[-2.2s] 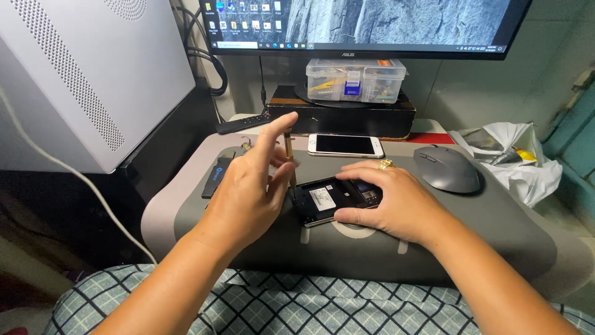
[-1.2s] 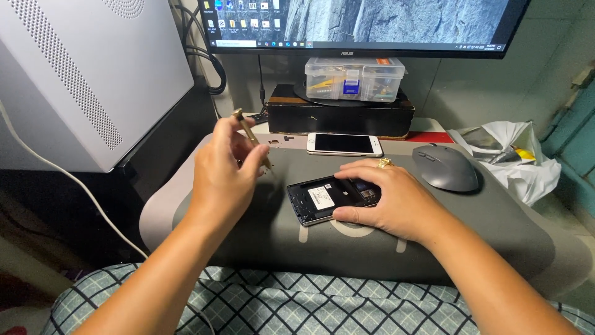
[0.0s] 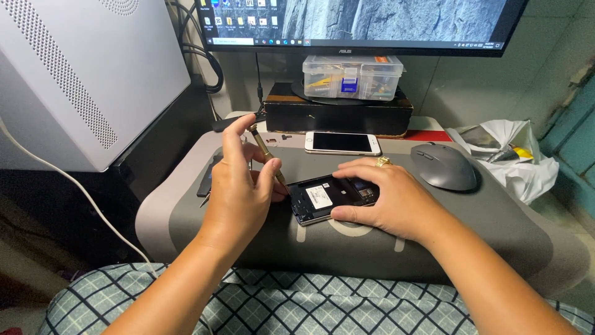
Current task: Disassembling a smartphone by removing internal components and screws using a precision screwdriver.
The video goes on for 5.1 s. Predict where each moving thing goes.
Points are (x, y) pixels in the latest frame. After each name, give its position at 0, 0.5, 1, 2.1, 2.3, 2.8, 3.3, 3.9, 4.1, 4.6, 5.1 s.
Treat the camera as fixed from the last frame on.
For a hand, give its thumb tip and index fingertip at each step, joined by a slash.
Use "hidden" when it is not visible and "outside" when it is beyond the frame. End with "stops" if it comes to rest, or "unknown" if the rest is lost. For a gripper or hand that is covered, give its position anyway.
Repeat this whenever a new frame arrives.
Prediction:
gold precision screwdriver: (268, 158) (286, 158) (278, 157) (253, 150) (268, 164) (273, 167) (286, 166) (290, 166) (287, 165) (288, 166) (262, 147)
left hand: (274, 160)/(250, 119) (281, 171)/(287, 120) (284, 173)/(269, 116) (262, 150)/(245, 128) (275, 167)/(250, 120) (278, 172)/(262, 128) (295, 176)/(291, 128) (290, 176)/(296, 128) (284, 174)/(291, 123) (281, 180)/(290, 122) (268, 155)/(259, 118)

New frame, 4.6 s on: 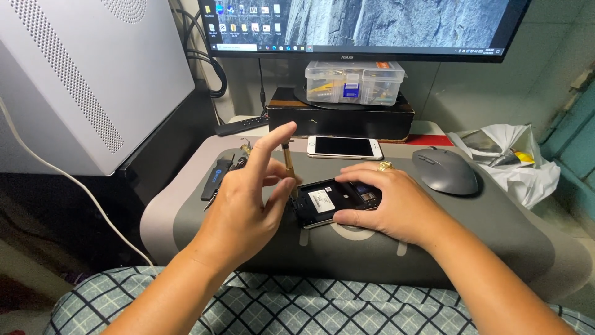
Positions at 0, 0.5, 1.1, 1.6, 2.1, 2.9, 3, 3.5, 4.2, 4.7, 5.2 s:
gold precision screwdriver: (291, 170) (265, 151) (253, 141) (251, 142) (273, 161) (288, 176) (290, 176) (299, 176) (286, 167) (288, 163) (278, 168)
black opened smartphone: (337, 200) (336, 200) (336, 200) (335, 201) (337, 199) (337, 200) (337, 200) (337, 200) (340, 191) stops
left hand: (285, 184)/(293, 127) (271, 160)/(262, 123) (263, 138)/(256, 132) (258, 136)/(252, 135) (279, 158)/(270, 141) (294, 179)/(285, 141) (295, 181)/(291, 139) (294, 189)/(307, 142) (287, 168)/(277, 128) (296, 172)/(278, 122) (284, 169)/(262, 136)
right hand: (335, 218)/(336, 181) (336, 218)/(336, 182) (333, 221)/(338, 181) (334, 220)/(338, 182) (334, 221)/(337, 182) (336, 218)/(336, 182) (335, 219)/(336, 182) (335, 217)/(335, 182) (337, 206)/(345, 176) stops

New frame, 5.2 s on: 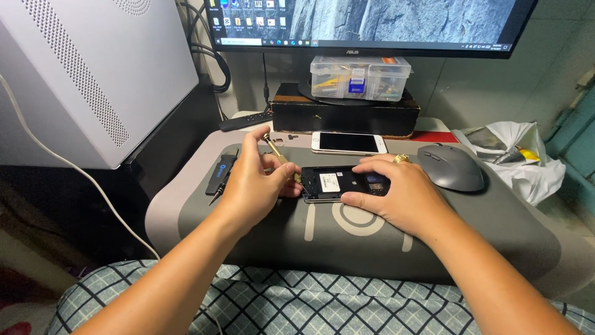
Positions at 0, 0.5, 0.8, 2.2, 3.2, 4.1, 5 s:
gold precision screwdriver: (284, 163) (289, 159) (309, 159) (307, 155) (274, 137) (272, 159) (306, 160)
left hand: (289, 164)/(267, 131) (296, 164)/(274, 120) (299, 176)/(316, 125) (308, 169)/(313, 118) (279, 145)/(276, 124) (276, 162)/(249, 124) (296, 175)/(313, 123)

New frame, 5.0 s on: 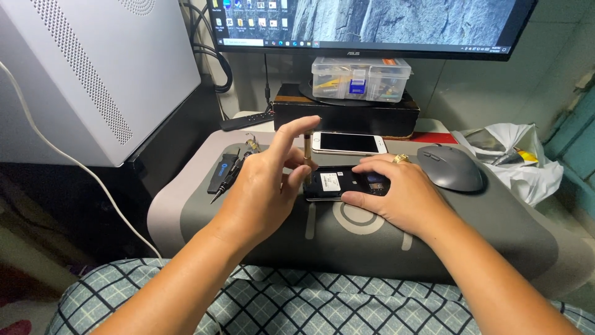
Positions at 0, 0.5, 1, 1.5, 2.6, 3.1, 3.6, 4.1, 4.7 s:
gold precision screwdriver: (308, 158) (306, 152) (304, 152) (306, 153) (305, 152) (298, 152) (269, 137) (268, 135) (276, 134)
left hand: (298, 173)/(315, 122) (304, 166)/(313, 116) (306, 165)/(311, 117) (308, 171)/(312, 120) (305, 176)/(309, 114) (303, 172)/(295, 111) (278, 141)/(269, 126) (277, 133)/(269, 123) (277, 136)/(279, 136)
right hand: (345, 198)/(353, 172) (345, 197)/(353, 171) (345, 197)/(354, 172) (345, 197)/(354, 172) (346, 197)/(353, 172) (346, 197)/(354, 171) (344, 196)/(355, 171) (343, 196)/(354, 171) (373, 182)/(388, 170)

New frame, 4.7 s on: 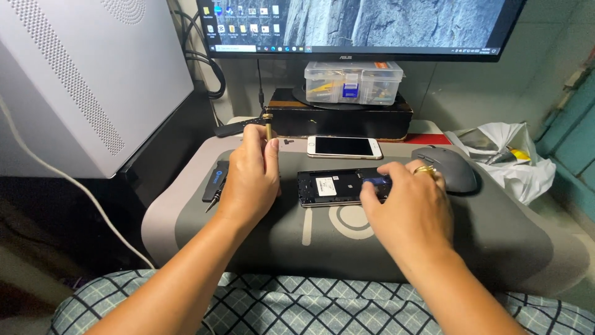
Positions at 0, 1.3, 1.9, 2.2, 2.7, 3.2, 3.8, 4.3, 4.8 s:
gold precision screwdriver: (271, 141) (292, 179) (300, 180) stops
black opened smartphone: (344, 186) (344, 193) (346, 192) (348, 194) (346, 194) (347, 195) stops
left hand: (271, 143)/(274, 143) (298, 175)/(293, 172) (308, 222)/(321, 198) (326, 232)/(325, 219) (326, 231)/(329, 217) (332, 235)/(334, 217) (337, 224)/(332, 210) (339, 213)/(334, 202) (334, 213)/(321, 192)
right hand: (369, 186)/(383, 174) (315, 228)/(328, 209) (322, 227)/(336, 221) (339, 228)/(349, 219) (339, 237)/(357, 226) (341, 243)/(364, 232) (347, 234)/(357, 219) (360, 225)/(370, 209) (362, 223)/(372, 212)

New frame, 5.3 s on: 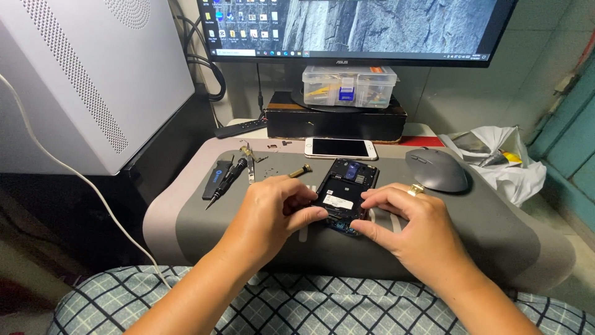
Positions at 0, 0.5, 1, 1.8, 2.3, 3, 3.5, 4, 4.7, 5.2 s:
gold precision screwdriver: (290, 176) (290, 176) (290, 176) (290, 176) (290, 176) (290, 176) (290, 176) (295, 178) (236, 142) (247, 147)
black opened smartphone: (344, 195) (345, 194) (344, 194) (343, 194) (342, 193) (343, 193) (353, 193) (362, 193) stops
left hand: (326, 213)/(314, 202) (325, 217)/(313, 208) (322, 213)/(308, 208) (318, 216)/(311, 209) (313, 211)/(307, 208) (317, 213)/(312, 190) (331, 221)/(331, 212) (289, 181)/(283, 178) (240, 140)/(228, 130) (250, 145)/(243, 138)
right hand: (354, 225)/(365, 212) (353, 229)/(364, 211) (353, 230)/(360, 211) (349, 231)/(355, 211) (348, 204)/(356, 169) (328, 229)/(349, 171) (324, 182)/(360, 169) (368, 204)/(355, 168) (326, 197)/(325, 172) (316, 194)/(316, 175)

